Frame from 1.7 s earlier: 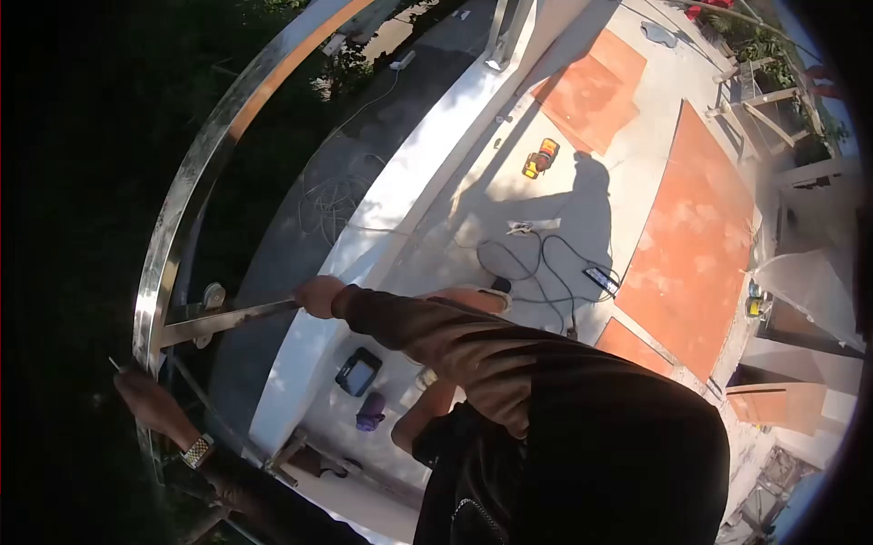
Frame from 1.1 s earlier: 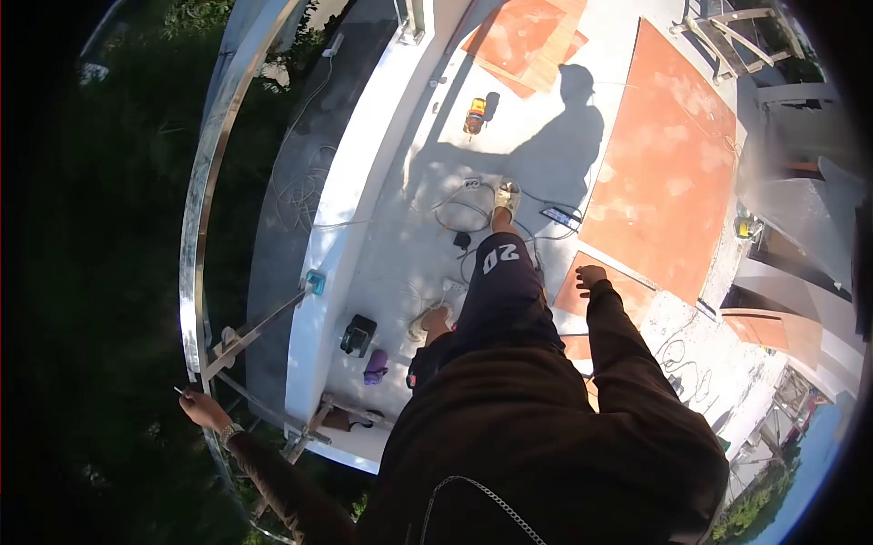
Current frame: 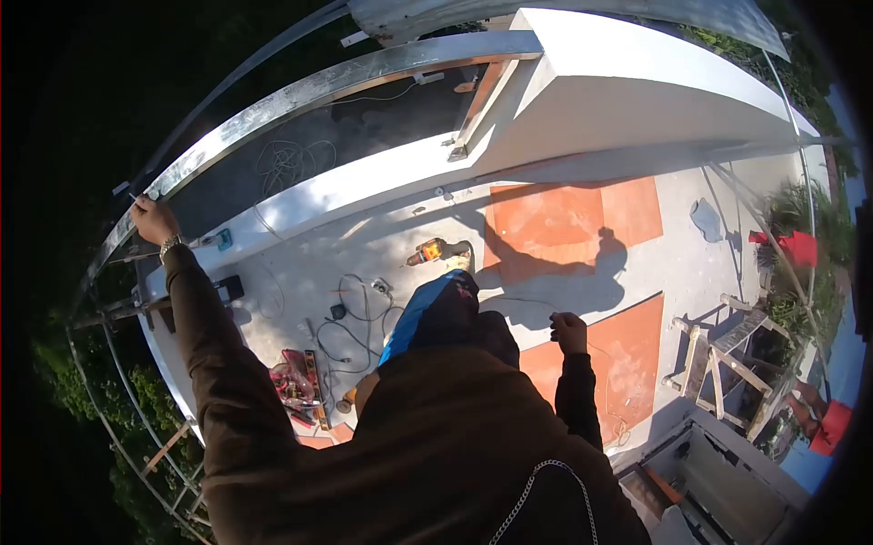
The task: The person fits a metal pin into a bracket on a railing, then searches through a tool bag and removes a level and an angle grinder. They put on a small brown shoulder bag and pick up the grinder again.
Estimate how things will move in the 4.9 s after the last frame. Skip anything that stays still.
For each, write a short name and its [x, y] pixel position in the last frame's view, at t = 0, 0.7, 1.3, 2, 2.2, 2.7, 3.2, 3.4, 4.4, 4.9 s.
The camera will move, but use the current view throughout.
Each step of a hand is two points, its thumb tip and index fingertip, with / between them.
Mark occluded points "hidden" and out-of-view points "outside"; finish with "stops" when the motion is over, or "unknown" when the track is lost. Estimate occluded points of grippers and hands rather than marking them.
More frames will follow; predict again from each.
thin metal pin (hex key): [132, 196] [462, 262] [467, 223] [445, 217] [449, 216] [447, 207] stops
left hand: [142, 197]/[148, 199] [469, 267]/[471, 265] [470, 229]/[468, 230] [450, 223]/[448, 224] [453, 222]/[452, 224] [450, 211]/[447, 215] stops
right hand: [557, 312]/[554, 319] [537, 212]/[537, 213] [451, 190]/[453, 187] [460, 192]/[458, 190] [458, 193]/[457, 190] [449, 198]/[445, 199] [448, 199]/[447, 203] [449, 203]/[447, 207] [455, 196]/[451, 193] [456, 206]/[451, 204]

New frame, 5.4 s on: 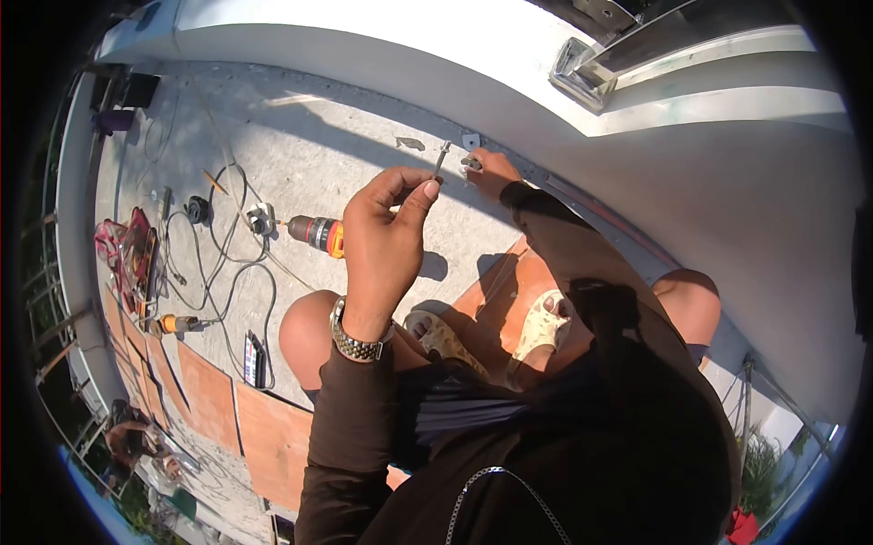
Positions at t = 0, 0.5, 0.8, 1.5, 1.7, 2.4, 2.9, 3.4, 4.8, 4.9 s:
thin metal pin (hex key): [441, 161] [490, 132] [486, 160] [536, 156] [532, 145] [552, 51] [589, 46] [589, 41] hidden hidden
small rounded metal bracket plate: [472, 162] [604, 227] [641, 272] [718, 263] [727, 275] [590, 4] [589, 25] [588, 26] [603, 25] [603, 24]
left hand: [438, 187]/[437, 188] [510, 170]/[496, 168] [510, 189]/[509, 194] [548, 195]/[550, 166] [542, 180]/[545, 159] [533, 75]/[540, 66] [577, 67]/[586, 63] [587, 57]/[594, 57] [607, 40]/[605, 53] [608, 34]/[602, 48]
right hand: [475, 175]/[473, 168] [509, 180]/[486, 173] [541, 207]/[511, 186] [559, 203]/[549, 165] [563, 195]/[548, 165] outside [597, 2]/[575, 3] [620, 3]/[571, 3] outside outside

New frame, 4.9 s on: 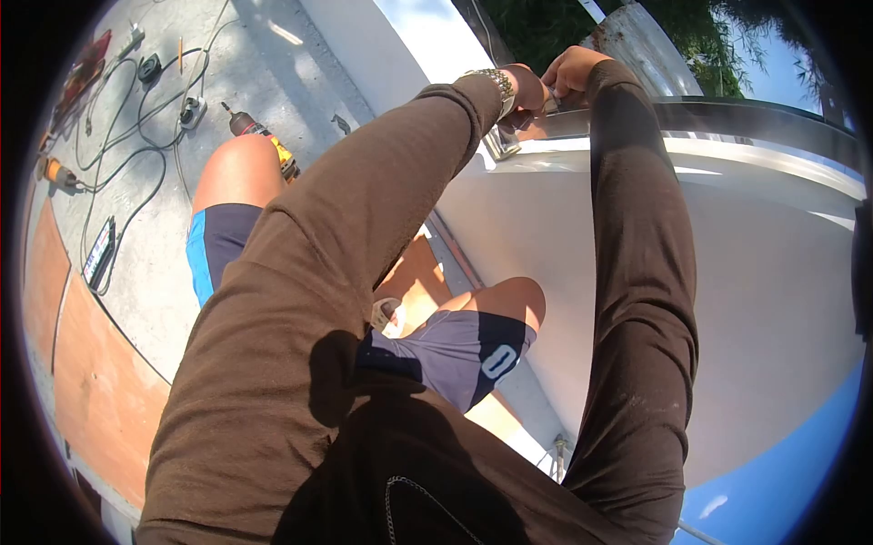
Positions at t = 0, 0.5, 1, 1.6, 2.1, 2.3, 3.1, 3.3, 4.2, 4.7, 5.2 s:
right hand: [561, 92]/[543, 84] [561, 92]/[543, 84] [563, 91]/[543, 83] [563, 89]/[546, 81] [554, 82]/[546, 83] stops

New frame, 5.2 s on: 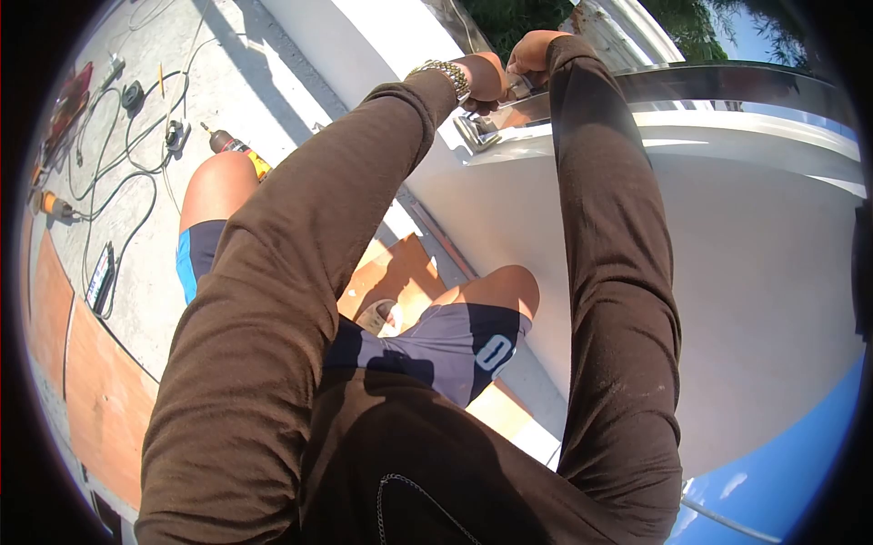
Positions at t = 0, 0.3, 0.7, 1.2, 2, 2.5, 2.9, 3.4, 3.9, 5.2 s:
left hand: [510, 98]/[494, 107] [511, 100]/[505, 106] [501, 92]/[492, 99] [504, 93]/[499, 99] [514, 94]/[502, 99] [507, 99]/[499, 104] [523, 95]/[515, 105] [515, 91]/[515, 99] [513, 99]/[503, 101] [513, 89]/[513, 101]

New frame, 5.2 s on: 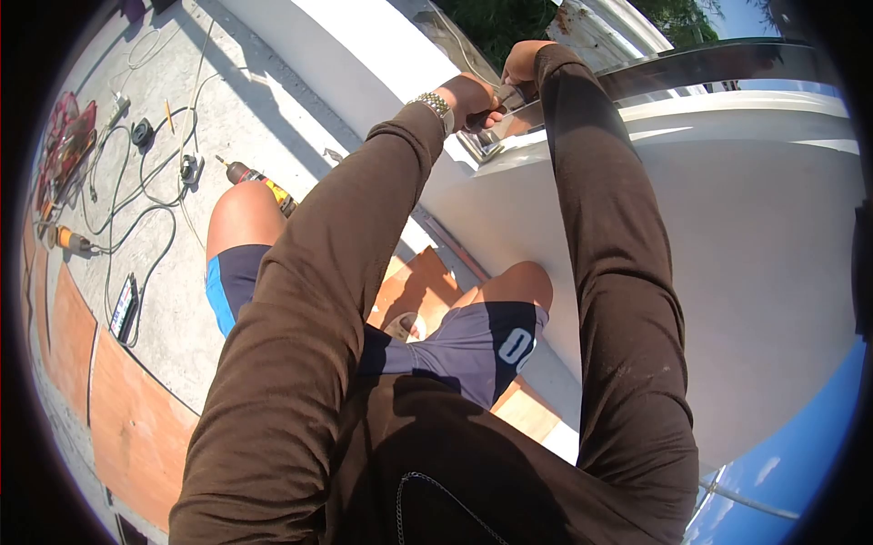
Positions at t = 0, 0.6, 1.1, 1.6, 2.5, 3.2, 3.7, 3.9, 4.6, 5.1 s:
thin metal pin (hex key): [503, 99] [504, 98] [505, 96] [485, 116] [503, 98] [504, 97] [505, 98] [506, 96] [332, 135] [317, 158]
left hand: [504, 100]/[505, 111] [509, 107]/[504, 115] [504, 108]/[498, 109] [499, 106]/[502, 116] [496, 102]/[496, 112] [499, 105]/[490, 110] [502, 114]/[486, 117] [503, 113]/[482, 110] [332, 149]/[324, 158] [312, 171]/[307, 175]
right hand: [514, 79]/[510, 77] [513, 81]/[507, 80] [515, 78]/[511, 79] [514, 77]/[512, 79] [514, 76]/[513, 80] [517, 76]/[514, 81] [519, 77]/[516, 80] [520, 78]/[517, 82] [400, 185]/[404, 184] [388, 182]/[396, 177]

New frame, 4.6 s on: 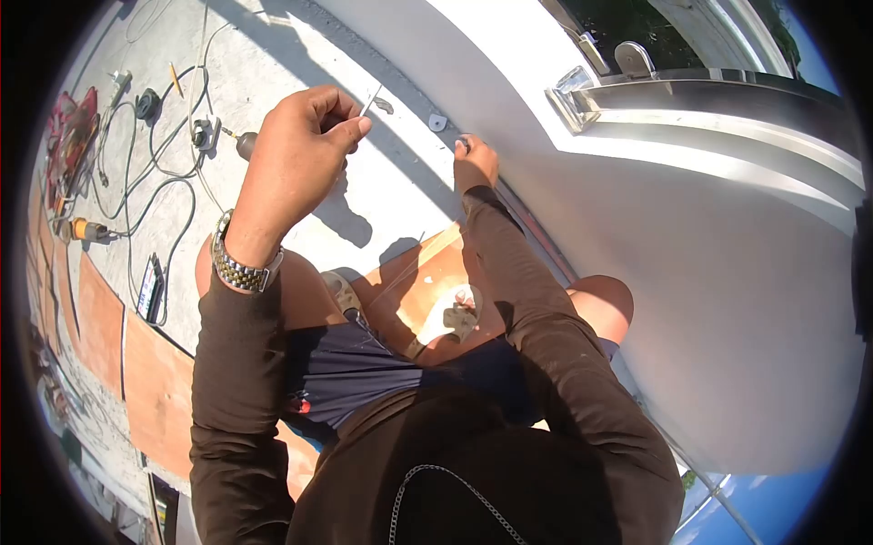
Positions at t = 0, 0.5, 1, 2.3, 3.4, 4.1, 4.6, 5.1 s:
thin metal pin (hex key): [370, 101] [349, 136] [366, 121] [387, 138] [331, 112] hidden hidden hidden
small rounded metal bracket plate: [436, 123] [436, 123] [436, 123] hidden [411, 174] hidden hidden hidden
left hand: [371, 121]/[359, 135] [342, 158]/[334, 163] [353, 149]/[347, 148] [368, 157]/[364, 155] [331, 143]/[333, 146] unknown
right hand: [462, 143]/[465, 140] [446, 135]/[455, 130] [396, 108]/[377, 105] [407, 125]/[395, 122] [408, 174]/[413, 172] unknown

